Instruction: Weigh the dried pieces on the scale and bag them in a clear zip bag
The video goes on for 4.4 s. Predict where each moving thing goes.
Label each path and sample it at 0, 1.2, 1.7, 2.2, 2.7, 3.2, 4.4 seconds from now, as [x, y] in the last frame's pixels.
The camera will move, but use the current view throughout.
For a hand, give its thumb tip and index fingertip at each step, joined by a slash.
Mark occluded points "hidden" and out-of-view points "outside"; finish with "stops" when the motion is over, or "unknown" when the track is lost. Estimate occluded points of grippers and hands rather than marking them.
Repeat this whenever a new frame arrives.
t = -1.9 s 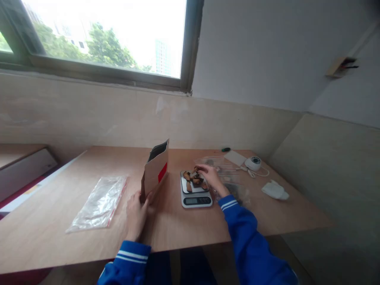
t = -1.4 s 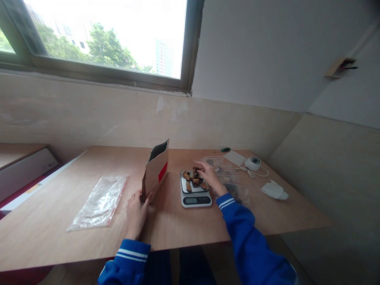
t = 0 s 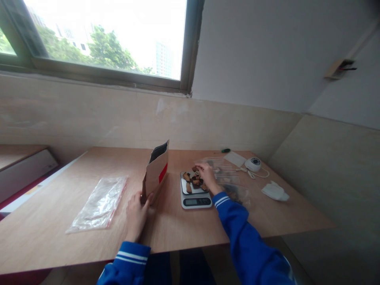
right hand: [198, 167]/[194, 166] [204, 170]/[203, 170] [207, 171]/[206, 170] [205, 169]/[203, 169] [203, 168]/[202, 169] [195, 183]/[194, 183] [203, 191]/[204, 192]

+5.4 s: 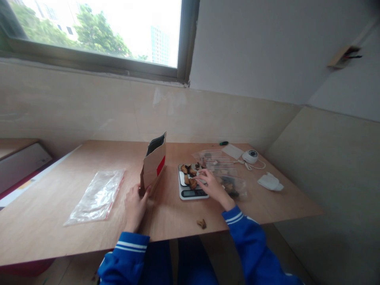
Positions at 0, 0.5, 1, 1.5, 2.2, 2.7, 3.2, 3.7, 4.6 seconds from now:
dried brown piece: [202, 224] [202, 224] [202, 224] [202, 224] [202, 224] [201, 225] [195, 175] [197, 180] hidden
left hand: [149, 188]/[145, 187] [149, 187]/[145, 187] [149, 188]/[145, 188] [150, 187]/[145, 187] [146, 185]/[143, 185] [146, 184]/[143, 184] [147, 185]/[143, 186] [146, 186]/[143, 186] [114, 196]/[111, 196]
right hand: [198, 179]/[194, 178] [207, 171]/[204, 168] [207, 169]/[205, 169] [207, 181]/[205, 182] [223, 191]/[218, 189] [200, 228]/[197, 220] [197, 179]/[194, 176] [211, 182]/[207, 180] [217, 201]/[211, 199]

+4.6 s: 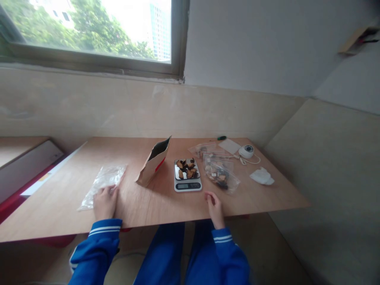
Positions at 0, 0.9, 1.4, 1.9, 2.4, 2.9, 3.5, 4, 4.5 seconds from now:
clear zip bag: [106, 183] [146, 184] [168, 190] [170, 176] [170, 186] [165, 189] [173, 190] [172, 192] [168, 192]
small handful of dried brown pieces: [191, 173] [191, 173] [191, 173] [192, 174] [191, 173] [192, 174] [191, 173] [170, 180] [165, 185]
left hand: [117, 188]/[115, 187] [161, 212]/[160, 201] [170, 205]/[172, 197] [167, 180]/[166, 183] [167, 182]/[165, 186] [160, 183]/[158, 189] [168, 187]/[166, 191] [168, 192]/[166, 195] [163, 192]/[161, 196]
right hand: [206, 193]/[203, 192] [160, 195]/[158, 192] [176, 198]/[170, 199] [193, 173]/[196, 171] [189, 173]/[189, 169] [190, 175]/[190, 170] [193, 168]/[190, 167] [170, 171]/[170, 180] [169, 179]/[163, 185]

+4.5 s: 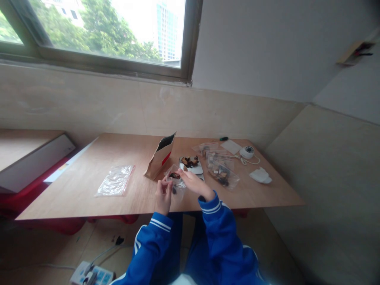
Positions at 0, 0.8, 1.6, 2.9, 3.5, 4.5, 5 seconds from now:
clear zip bag: [176, 183] [171, 183] [173, 185] [173, 188] [173, 189] [172, 189] [170, 188]
bunch of dried brown pieces: [189, 162] [188, 163] [189, 163] [186, 161] [189, 162] [171, 185] [172, 185]
small handful of dried brown pieces: [175, 176] [171, 188] [173, 189] [172, 192] stops
left hand: [171, 183]/[169, 187] [166, 182]/[165, 184] [168, 183]/[167, 186] [168, 184]/[167, 185] [167, 185]/[166, 187] [164, 183]/[164, 185] [160, 184]/[162, 187]
right hand: [178, 170]/[172, 176] [189, 168]/[190, 163] [190, 169]/[190, 165] [183, 161]/[184, 153] [187, 163]/[186, 158] [180, 159]/[177, 157] [195, 161]/[192, 159]

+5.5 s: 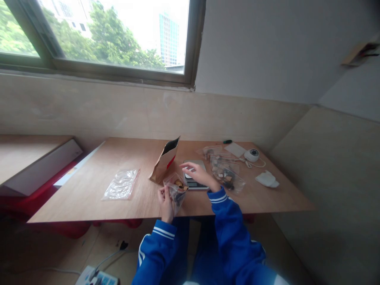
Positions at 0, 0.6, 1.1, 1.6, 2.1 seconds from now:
clear zip bag: [177, 192] [181, 197] [179, 194] [182, 192] [186, 194]
bunch of dried brown pieces: [179, 190] [182, 197] [182, 195] [185, 194] [188, 199]
left hand: [166, 188]/[168, 190] [174, 186]/[175, 189] [175, 184]/[174, 186] unknown
right hand: [183, 170]/[179, 168] [180, 184]/[180, 186] [191, 191]/[189, 189] [193, 182]/[194, 184] [194, 181]/[196, 176]

